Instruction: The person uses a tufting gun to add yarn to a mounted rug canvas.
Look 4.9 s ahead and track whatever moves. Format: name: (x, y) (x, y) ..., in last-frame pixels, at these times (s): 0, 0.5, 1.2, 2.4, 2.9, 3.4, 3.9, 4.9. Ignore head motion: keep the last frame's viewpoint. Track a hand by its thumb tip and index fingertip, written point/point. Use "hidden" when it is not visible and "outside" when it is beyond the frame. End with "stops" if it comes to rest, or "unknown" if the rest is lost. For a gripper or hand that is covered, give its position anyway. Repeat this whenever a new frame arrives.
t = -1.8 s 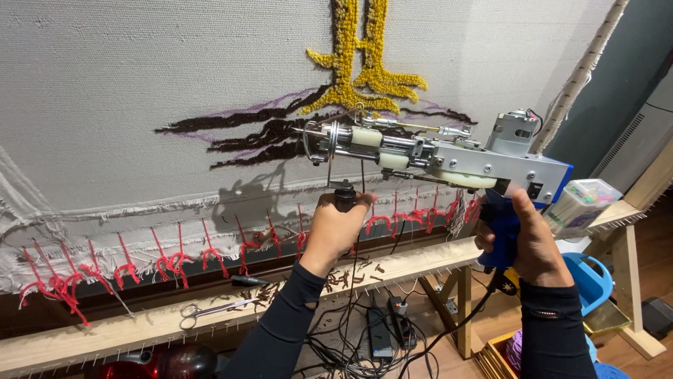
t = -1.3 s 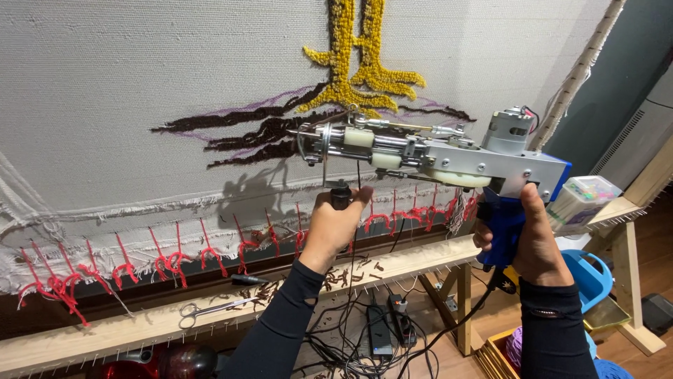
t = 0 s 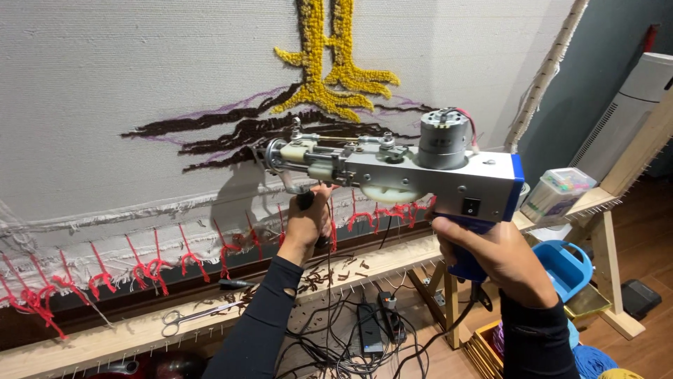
silver and blue tufting gun: (405, 177) (430, 181) (534, 200) (579, 203) (587, 201) (600, 200) (599, 190) (590, 191)
left hand: (326, 190)/(333, 191) (352, 195)/(359, 194) (456, 221)/(451, 221) (497, 206)/(492, 203) (501, 201)/(498, 201) (514, 204)/(507, 205) (512, 199)/(496, 204) (504, 201)/(487, 211)
right hand: (439, 222)/(447, 237) (485, 221)/(452, 220) (593, 244)/(540, 244) (621, 253)/(577, 245) (631, 256)/(589, 246) (655, 271)/(624, 256) (645, 251)/(616, 238) (632, 249)/(615, 237)

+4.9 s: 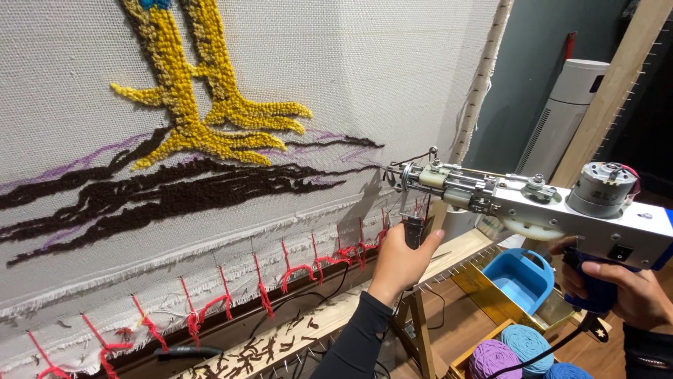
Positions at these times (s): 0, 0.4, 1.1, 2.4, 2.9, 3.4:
silver and blue tufting gun: (531, 208) (521, 209) (496, 213) (487, 206) (483, 206) (480, 205)
left hand: (440, 233)/(426, 244) (428, 226)/(421, 234) (412, 211)/(406, 212) (415, 210)/(410, 211) (404, 201)/(408, 201) (389, 199)/(395, 198)
right hand: (583, 265)/(564, 251) (574, 272)/(565, 265) (534, 280)/(550, 242) (532, 276)/(535, 244) (535, 278)/(538, 253) (549, 269)/(536, 215)

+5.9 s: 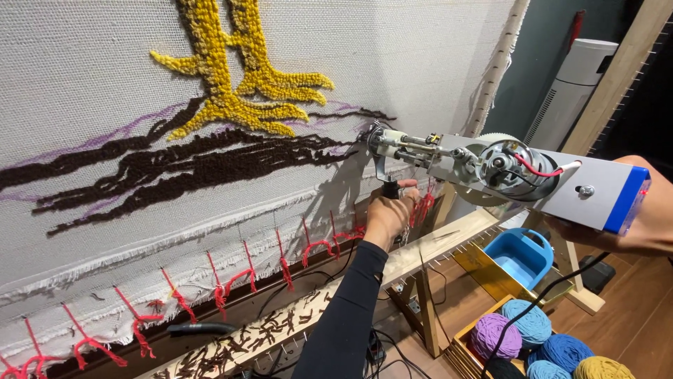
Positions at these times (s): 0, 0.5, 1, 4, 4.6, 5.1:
silver and blue tufting gun: (489, 174) (480, 176) (473, 181) (457, 187) (461, 183) (461, 182)
left hand: (397, 190)/(413, 183) (380, 180)/(405, 183) (393, 204)/(391, 202) (388, 193)/(378, 211) (365, 186)/(367, 194) (386, 192)/(371, 207)

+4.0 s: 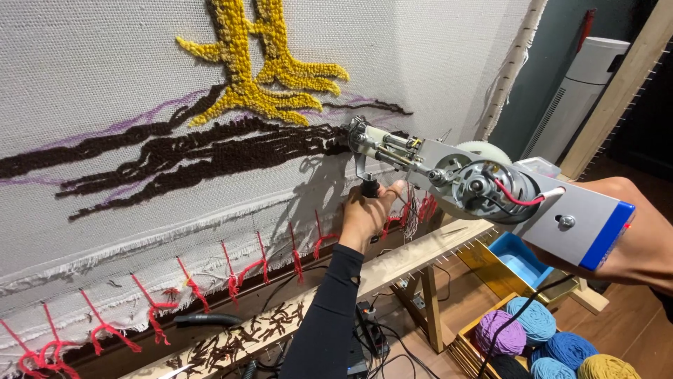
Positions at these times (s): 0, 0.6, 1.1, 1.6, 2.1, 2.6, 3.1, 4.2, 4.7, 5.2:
silver and blue tufting gun: (471, 183) (475, 179) (475, 178) (475, 177) (463, 180) (462, 173) (471, 168) (440, 163) (434, 162) (435, 159)
left hand: (398, 188)/(387, 206) (375, 180)/(376, 188) (396, 186)/(381, 201) (376, 172)/(372, 186) (396, 173)/(385, 193) (382, 171)/(384, 182) (394, 180)/(379, 195) (382, 169)/(368, 190) (367, 187)/(359, 173) (368, 167)/(368, 188)
right hand: (533, 258)/(529, 226) (522, 252)/(530, 216) (524, 256)/(528, 215) (525, 257)/(528, 223) (522, 247)/(517, 212) (539, 240)/(514, 172) (523, 250)/(523, 204) (525, 237)/(503, 166) (530, 239)/(515, 171) (528, 234)/(510, 166)

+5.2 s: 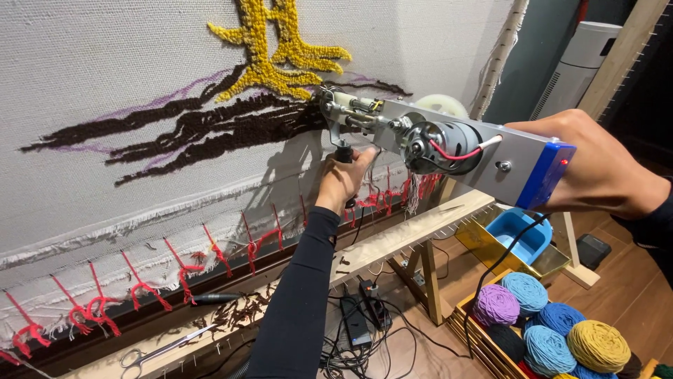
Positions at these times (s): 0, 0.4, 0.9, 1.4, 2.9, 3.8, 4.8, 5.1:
silver and blue tufting gun: (429, 137) (433, 139) (432, 146) (442, 143) (510, 153) (419, 101) (393, 120) (413, 121)
left hand: (368, 148)/(368, 168) (370, 154)/(364, 167) (360, 155)/(355, 167) (370, 153)/(355, 169) (397, 174)/(405, 171) (279, 152)/(294, 151) (257, 159)/(274, 157) (274, 156)/(290, 155)
right hand: (510, 198)/(495, 138) (495, 205)/(497, 168) (481, 218)/(484, 184) (485, 224)/(489, 182) (610, 202)/(523, 185) (369, 339)/(388, 331) outside (552, 84)/(555, 77)

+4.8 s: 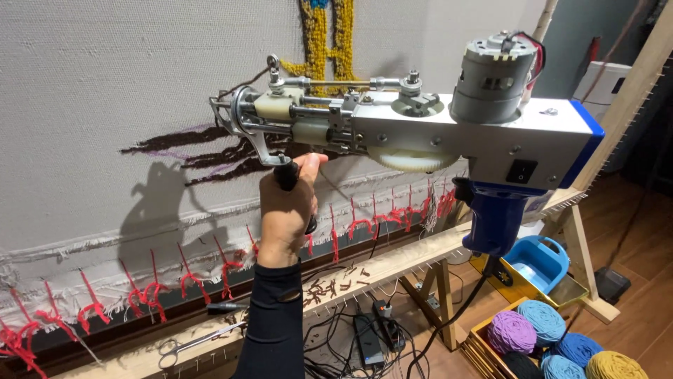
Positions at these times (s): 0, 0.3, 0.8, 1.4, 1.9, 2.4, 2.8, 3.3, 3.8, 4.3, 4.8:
silver and blue tufting gun: (426, 132) (441, 133) (492, 127) (486, 114) (489, 118) (480, 116) (474, 116) (472, 116) (472, 119) (480, 121) (487, 129)
left hand: (315, 159)/(326, 159) (328, 157)/(338, 159) (377, 155)/(383, 155) (381, 149)/(386, 148) (381, 149)/(387, 147) (373, 151)/(376, 149) (369, 153)/(374, 151) (367, 151)/(372, 149) (366, 152)/(372, 150) (372, 151)/(376, 150) (378, 155)/(382, 154)
right hand: (572, 38)/(589, 32) (557, 113)/(559, 107) (584, 202)/(542, 181) (446, 145)/(449, 141) (448, 148)/(446, 147) (447, 145)/(448, 145) (445, 143)/(447, 139) (453, 147)/(451, 140) (452, 146)/(455, 141) (453, 153)/(453, 148) (586, 165)/(503, 178)

